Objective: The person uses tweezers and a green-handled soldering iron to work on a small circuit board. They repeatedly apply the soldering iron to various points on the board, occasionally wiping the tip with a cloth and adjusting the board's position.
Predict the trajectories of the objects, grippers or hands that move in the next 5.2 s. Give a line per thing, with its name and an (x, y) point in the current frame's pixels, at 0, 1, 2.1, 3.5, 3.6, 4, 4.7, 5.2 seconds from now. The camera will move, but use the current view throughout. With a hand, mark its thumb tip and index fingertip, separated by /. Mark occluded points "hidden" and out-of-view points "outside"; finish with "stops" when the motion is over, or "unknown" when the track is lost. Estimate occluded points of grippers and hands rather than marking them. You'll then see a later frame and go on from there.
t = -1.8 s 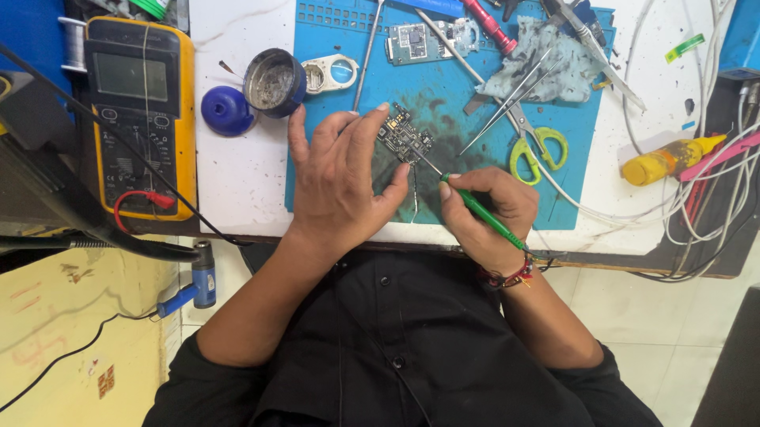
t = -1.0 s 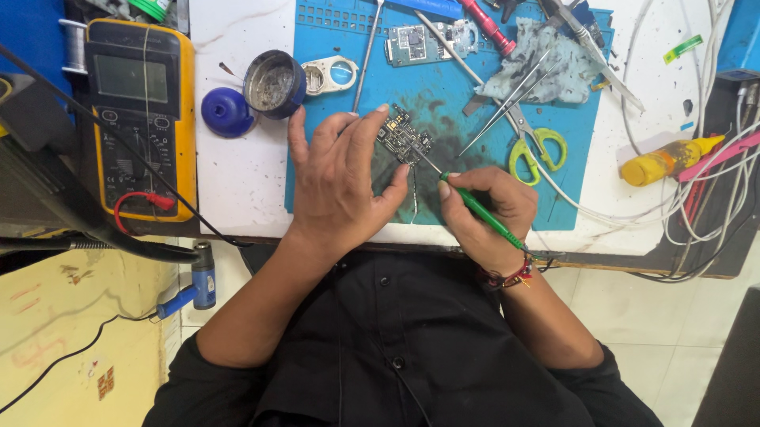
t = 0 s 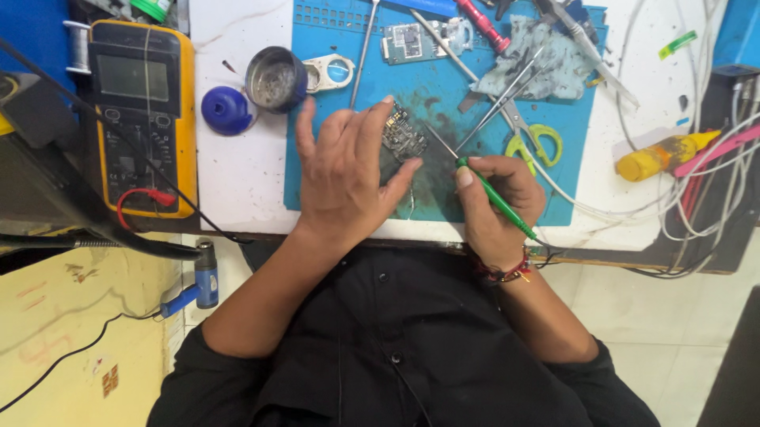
green-handled soldering iron: (487, 190) (465, 200) (461, 199) (465, 198) (461, 198) stops
left hand: (412, 167)/(387, 104) (387, 162)/(375, 111) (388, 162)/(379, 109) (387, 163)/(379, 111) (387, 163)/(379, 111) (386, 163)/(379, 111) (398, 168)/(378, 110) (396, 166)/(379, 109)
right hand: (465, 174)/(474, 166) (441, 186)/(449, 180) stops

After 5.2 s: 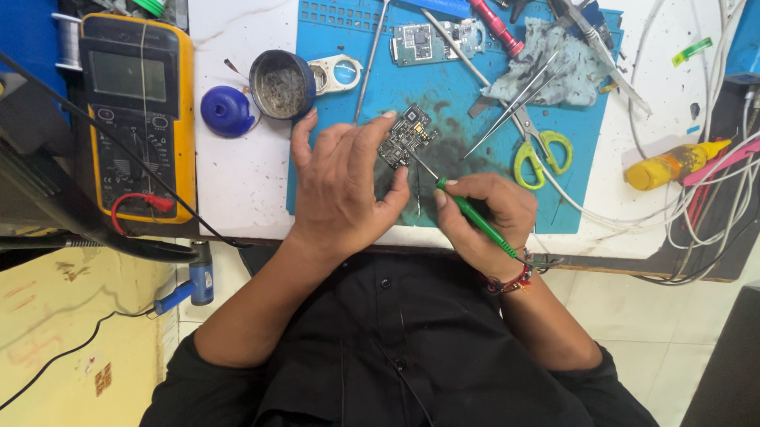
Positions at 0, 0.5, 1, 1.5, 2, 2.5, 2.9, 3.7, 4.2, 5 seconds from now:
green-handled soldering iron: (465, 208) (466, 207) (466, 207) (467, 205) (465, 203) (465, 204) (466, 207) (466, 207) (499, 217) outside
right hand: (443, 192)/(453, 187) (443, 193)/(453, 187) (443, 191)/(452, 186) (445, 188)/(455, 183) (442, 189)/(452, 181) (443, 187)/(452, 181) (443, 190)/(454, 185) (444, 190)/(454, 186) (473, 195)/(483, 194) outside

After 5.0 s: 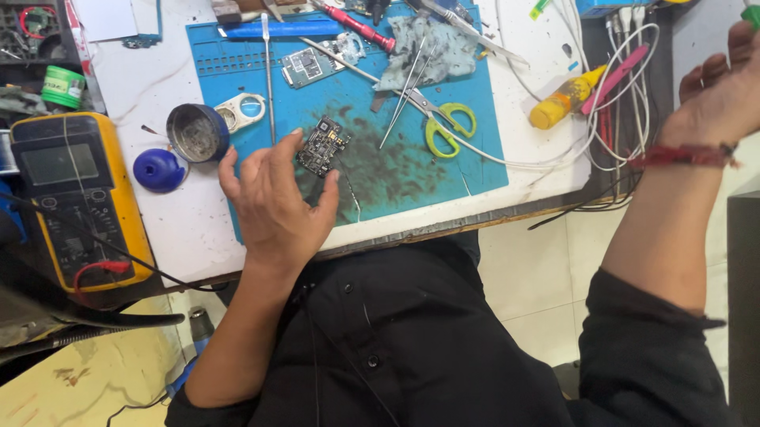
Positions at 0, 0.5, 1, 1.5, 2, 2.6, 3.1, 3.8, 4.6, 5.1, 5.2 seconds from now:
grey and white toothbrush: (465, 28) (465, 28) (465, 28) (467, 39) (396, 132) (438, 103) (366, 178) (372, 171) (364, 184) (357, 178) (366, 187)
stained light blue cloth: (427, 55) (427, 55) (427, 55) (427, 55) (443, 130) (448, 118) (453, 108) stops
right hand: outside/(759, 32) outside (619, 26)/(624, 8) (472, 53)/(478, 44) (413, 152)/(402, 127) (421, 116)/(432, 100) (375, 203)/(352, 173) (376, 196)/(365, 174) (367, 206)/(349, 181) stops

